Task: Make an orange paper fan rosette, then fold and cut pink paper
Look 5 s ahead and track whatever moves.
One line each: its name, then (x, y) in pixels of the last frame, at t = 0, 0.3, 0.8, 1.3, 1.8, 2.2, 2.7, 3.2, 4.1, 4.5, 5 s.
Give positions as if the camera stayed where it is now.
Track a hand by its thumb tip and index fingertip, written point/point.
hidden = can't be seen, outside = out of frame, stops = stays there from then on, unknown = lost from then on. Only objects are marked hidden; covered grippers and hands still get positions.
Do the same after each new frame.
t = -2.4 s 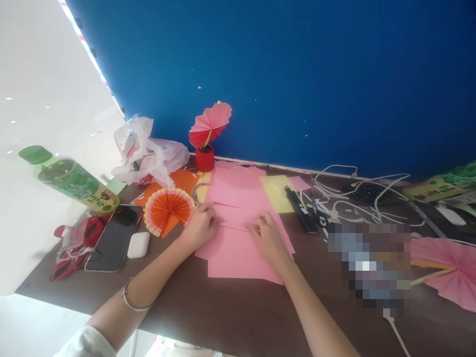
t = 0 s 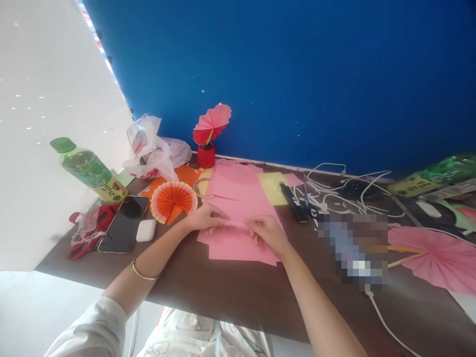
folded pink paper strip: (237, 225) (236, 225) (239, 221) (240, 220) (235, 220) (230, 215) (241, 218) (238, 217) (238, 215) (232, 216) (229, 214)
left hand: (230, 223)/(229, 224) (229, 221)/(227, 223) (228, 214)/(227, 216) (226, 211)/(227, 213) (221, 199)/(221, 198) (229, 209)/(230, 208) (239, 224)/(242, 229) (223, 218)/(226, 221) (220, 217)/(224, 217) (218, 217)/(223, 218) (217, 212)/(223, 214)
right hand: (246, 218)/(250, 232) (246, 221)/(246, 228) (253, 214)/(253, 223) (255, 216)/(251, 218) (247, 227)/(244, 229) (239, 227)/(238, 227) (249, 220)/(251, 201) (251, 223)/(249, 227) (252, 220)/(244, 219) (236, 219)/(236, 221) (231, 214)/(231, 219)

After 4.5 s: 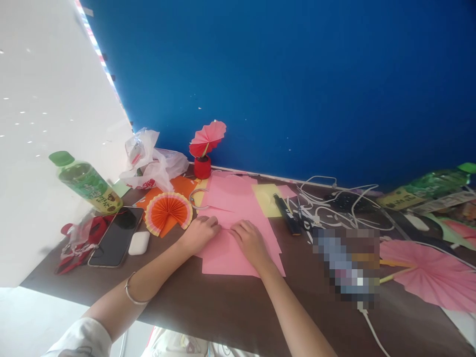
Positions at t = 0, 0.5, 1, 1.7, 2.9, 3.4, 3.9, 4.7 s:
folded pink paper strip: (226, 228) (223, 225) (221, 223) (221, 221) (225, 226) (226, 224) (226, 225) (236, 227)
left hand: (212, 229)/(217, 230) (211, 223)/(218, 225) (211, 222)/(215, 217) (212, 218)/(214, 216) (232, 248)/(224, 222) (234, 249)/(223, 223) (237, 251)/(228, 223) (249, 252)/(238, 226)
right hand: (230, 231)/(229, 233) (225, 225)/(225, 231) (225, 222)/(225, 228) (222, 219)/(227, 226) (231, 225)/(237, 229) (234, 223)/(240, 230) (236, 223)/(242, 230) (246, 225)/(244, 222)

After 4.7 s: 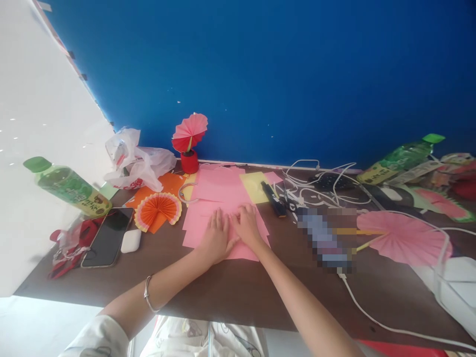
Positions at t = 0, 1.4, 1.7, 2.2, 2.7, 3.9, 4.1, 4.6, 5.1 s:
white tape roll: (188, 192) (188, 192) (188, 192) (188, 192) (188, 192) (188, 192) (187, 189) (176, 177) (186, 187)
left hand: (239, 237)/(228, 214) (246, 241)/(233, 213) (247, 240)/(235, 213) (246, 239)/(234, 213) (242, 235)/(234, 213) (196, 210)/(200, 208) (190, 201)/(191, 202) (173, 180)/(175, 184) (170, 187)/(169, 193)
right hand: (235, 213)/(233, 210) (241, 212)/(243, 216) (241, 212)/(243, 214) (245, 211)/(244, 210) (243, 211)/(242, 210) (242, 211)/(243, 210) (240, 212)/(243, 210) (246, 209)/(245, 209) (247, 210)/(245, 211)

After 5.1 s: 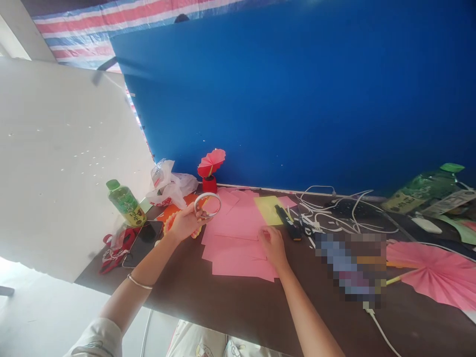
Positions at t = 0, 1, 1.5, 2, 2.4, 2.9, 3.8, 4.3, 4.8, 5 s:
folded pink paper strip: (237, 237) (219, 237) stops
white tape roll: (207, 206) (228, 239) (237, 249) (222, 225) (221, 225) (218, 227) (213, 227) stops
black and yellow utility knife: (287, 222) (287, 222) (287, 222) (285, 220) (284, 213) (261, 223) (244, 240) stops
left hand: (196, 205)/(195, 209) (219, 220)/(217, 234) (225, 228)/(221, 243) (215, 221)/(217, 229) (214, 218)/(214, 226) (213, 216)/(212, 226) (210, 214)/(207, 223) stops
right hand: (261, 231)/(259, 232) (233, 243)/(228, 244) (242, 240)/(247, 262) (278, 225)/(282, 220) (287, 224)/(287, 220) (265, 230)/(262, 226) (246, 246)/(243, 238) (244, 246)/(241, 237) (247, 249)/(239, 235) (247, 249)/(238, 234)

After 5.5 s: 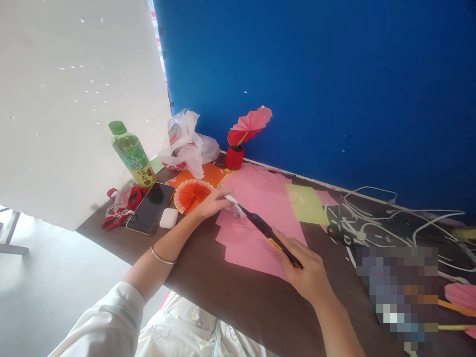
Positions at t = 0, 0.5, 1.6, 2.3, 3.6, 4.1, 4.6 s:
left hand: (232, 203)/(229, 205) (234, 203)/(230, 204) (231, 200)/(228, 202) (240, 193)/(226, 200) (237, 196)/(224, 201) stops

